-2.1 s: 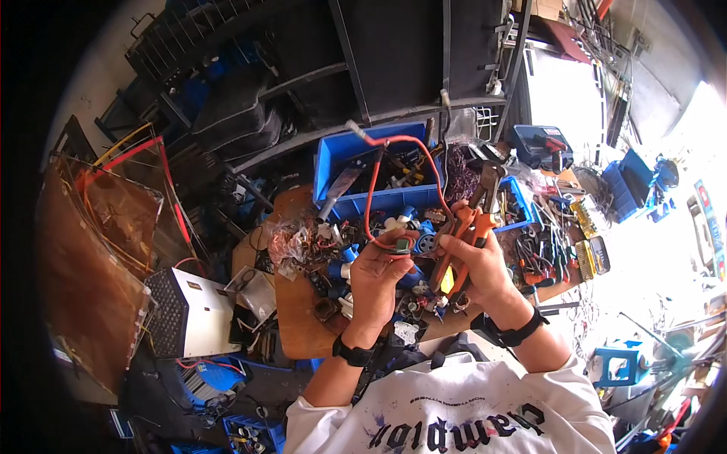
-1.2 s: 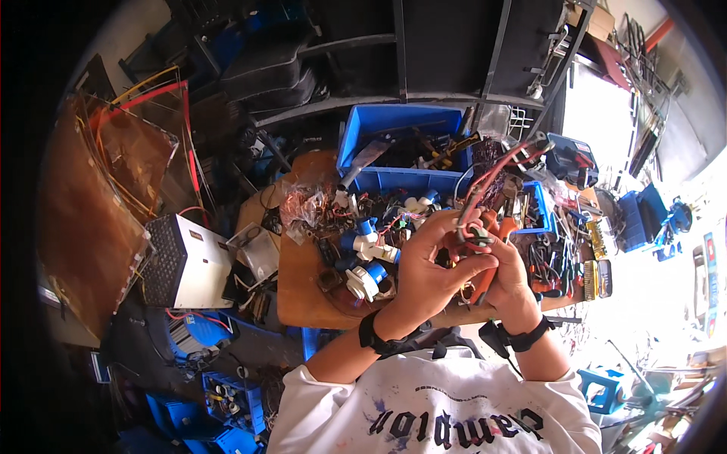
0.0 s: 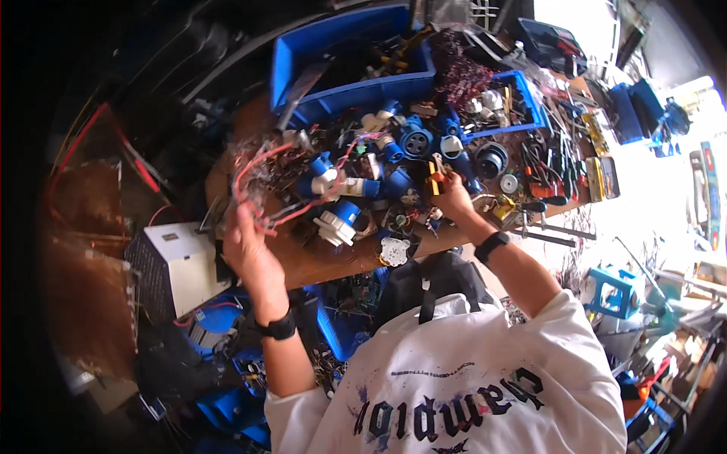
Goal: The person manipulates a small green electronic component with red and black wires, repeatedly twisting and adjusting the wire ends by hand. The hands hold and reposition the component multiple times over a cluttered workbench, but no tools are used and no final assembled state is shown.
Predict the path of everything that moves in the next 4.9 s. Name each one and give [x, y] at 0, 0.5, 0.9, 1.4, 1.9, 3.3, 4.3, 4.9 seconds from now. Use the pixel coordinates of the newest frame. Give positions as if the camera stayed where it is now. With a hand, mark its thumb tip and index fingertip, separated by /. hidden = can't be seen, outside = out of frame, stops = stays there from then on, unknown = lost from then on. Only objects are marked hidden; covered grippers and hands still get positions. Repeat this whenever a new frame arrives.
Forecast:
green ring core with red and black wires: [250, 213] [255, 220] [260, 222] [274, 223] [318, 165] [651, 233] [602, 71] [635, 97]
orange-handled pliers: [437, 174] [497, 191] [509, 175] [509, 165] [515, 189] stops
left hand: [237, 206]/[245, 194] [237, 216]/[240, 201] [244, 217]/[250, 200] [253, 218]/[258, 200] [294, 165]/[311, 142] [636, 254]/[652, 186] [614, 64]/[615, 57] [671, 127]/[658, 104]
right hand: [431, 196]/[448, 173] [480, 200]/[500, 197] [489, 173]/[507, 181] [494, 162]/[504, 172] [512, 146]/[508, 143] [679, 225]/[686, 218] [608, 148]/[609, 115] [640, 146]/[627, 137]

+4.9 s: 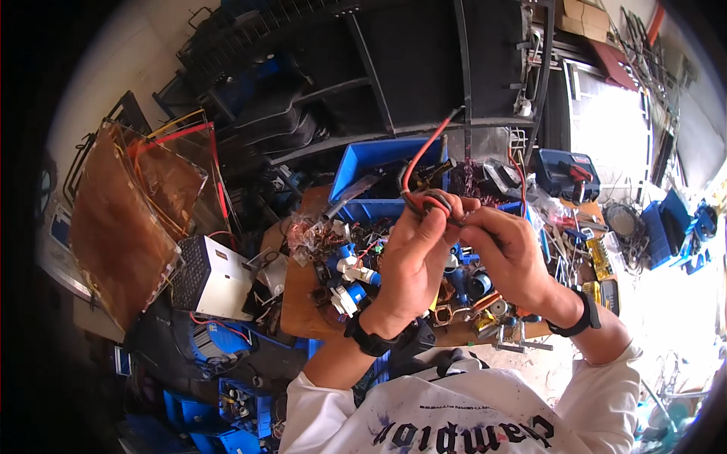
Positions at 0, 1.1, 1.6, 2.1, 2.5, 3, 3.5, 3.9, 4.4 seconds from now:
green ring core with red and black wires: [433, 204] [405, 236] [407, 248] [416, 249] [424, 234] [433, 243] [434, 267] [444, 256] [454, 282]
left hand: [430, 212]/[452, 203] [407, 260]/[426, 232] [406, 277]/[429, 250] [423, 281]/[441, 249] [444, 258]/[444, 232] [456, 264]/[437, 242] [455, 281]/[441, 254] [451, 274]/[446, 250] [463, 298]/[455, 271]
right hand: [463, 234]/[463, 232] [458, 266]/[456, 257] [453, 278]/[448, 268] [450, 273]/[450, 264] [445, 257]/[441, 243] [448, 262]/[445, 241] [460, 263]/[466, 272] [449, 273]/[454, 259] [485, 303]/[499, 295]

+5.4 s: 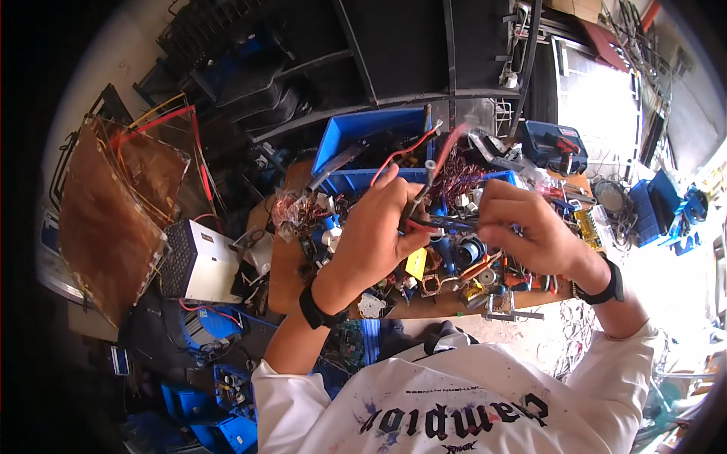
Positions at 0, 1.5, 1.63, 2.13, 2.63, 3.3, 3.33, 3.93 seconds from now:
green ring core with red and black wires: [416, 218] [400, 215] [419, 210] [430, 254] [356, 239] [357, 211] [359, 212] [332, 231]
left hand: [436, 231]/[426, 190] [415, 232]/[403, 198] [420, 228]/[413, 205] [432, 269]/[420, 246] [380, 263]/[362, 257] [379, 210]/[366, 205] [381, 213]/[365, 206] [346, 233]/[323, 209]
right hand: [485, 242]/[490, 237] [486, 225]/[495, 224] [459, 221]/[471, 219] [452, 268]/[460, 265] [531, 224]/[530, 233] [470, 200]/[455, 166] [459, 211]/[446, 180] [364, 243]/[364, 235]

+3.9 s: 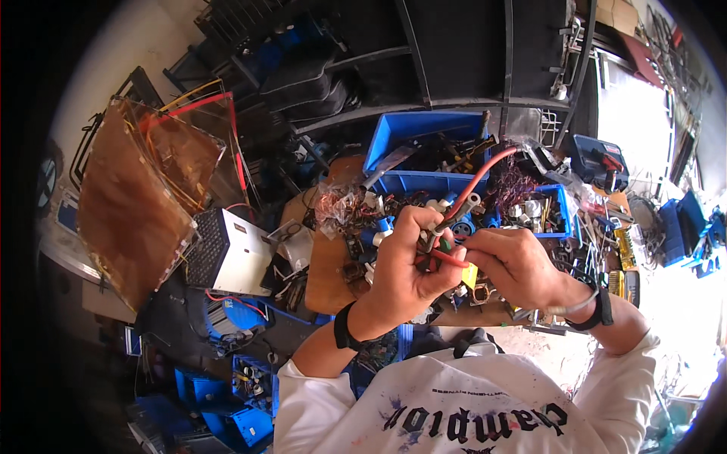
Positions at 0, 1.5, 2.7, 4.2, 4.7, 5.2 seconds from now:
green ring core with red and black wires: [441, 244] [389, 219] [412, 187] [409, 204] [390, 206] [410, 219]
left hand: [463, 250]/[440, 221] [406, 233]/[391, 203] [422, 202]/[426, 181] [424, 212]/[417, 186] [408, 214]/[400, 190] [420, 225]/[414, 210]
right hand: [472, 259]/[469, 250] [415, 212]/[419, 206] [430, 170]/[437, 175] [436, 195]/[445, 181] [512, 137]/[499, 149] [452, 201]/[425, 171]

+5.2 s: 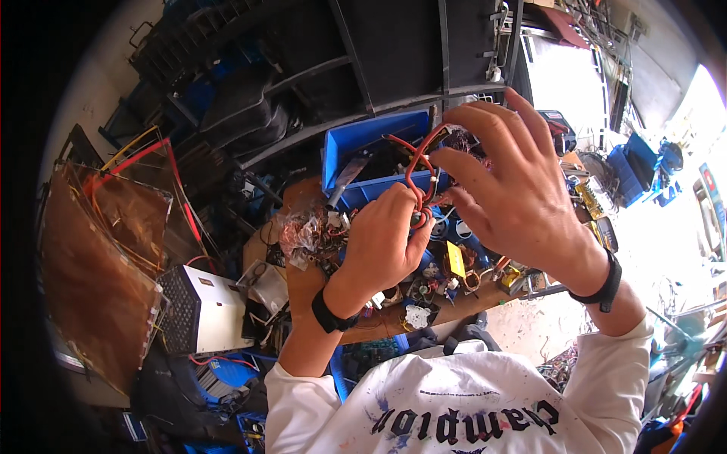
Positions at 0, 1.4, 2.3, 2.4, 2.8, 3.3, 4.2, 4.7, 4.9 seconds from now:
green ring core with red and black wires: [418, 216] [412, 217] [378, 220] [376, 221] [379, 217] [370, 209] [402, 211] [406, 205] [408, 208]
left hand: [429, 220]/[422, 205] [420, 225]/[415, 203] [394, 232]/[382, 202] [394, 231]/[380, 201] [396, 219]/[381, 191] [378, 214]/[379, 190] [419, 217]/[403, 184] [427, 214]/[409, 177] [428, 221]/[410, 182]
right hand: [474, 182]/[451, 154] [446, 215]/[461, 208] [499, 150]/[494, 156] [489, 161]/[486, 158] [440, 222]/[440, 197] [439, 235]/[436, 212] [434, 222]/[433, 212] [438, 227]/[435, 217] [436, 229]/[435, 221]

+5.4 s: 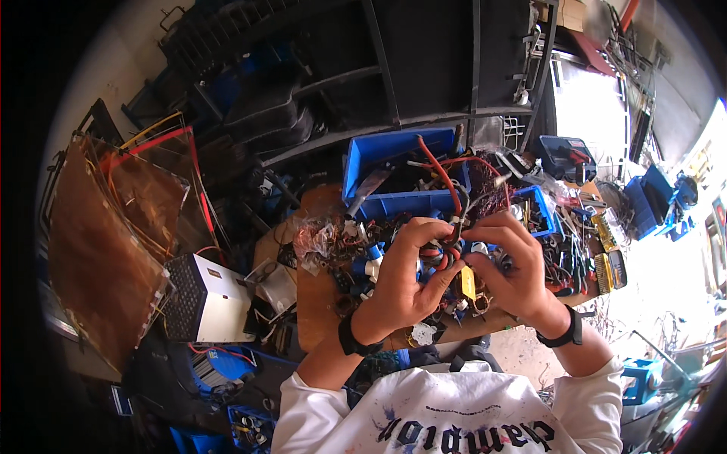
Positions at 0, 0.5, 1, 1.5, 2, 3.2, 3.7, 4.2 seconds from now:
green ring core with red and black wires: [443, 252] [425, 225] [406, 223] [411, 218] [415, 215] [437, 219] [448, 229] [450, 221]
left hand: [460, 267]/[450, 228] [446, 240]/[429, 205] [406, 222]/[416, 205] [395, 217]/[415, 212] [394, 218]/[422, 207] [425, 232]/[439, 194] [439, 249]/[449, 199] [450, 245]/[446, 198]
right hand: [467, 260]/[467, 234] [459, 256]/[460, 235] [441, 249]/[445, 237] [450, 242]/[455, 235] [451, 243]/[452, 233] [450, 248]/[454, 239] [451, 252]/[460, 247] [460, 246]/[462, 237]

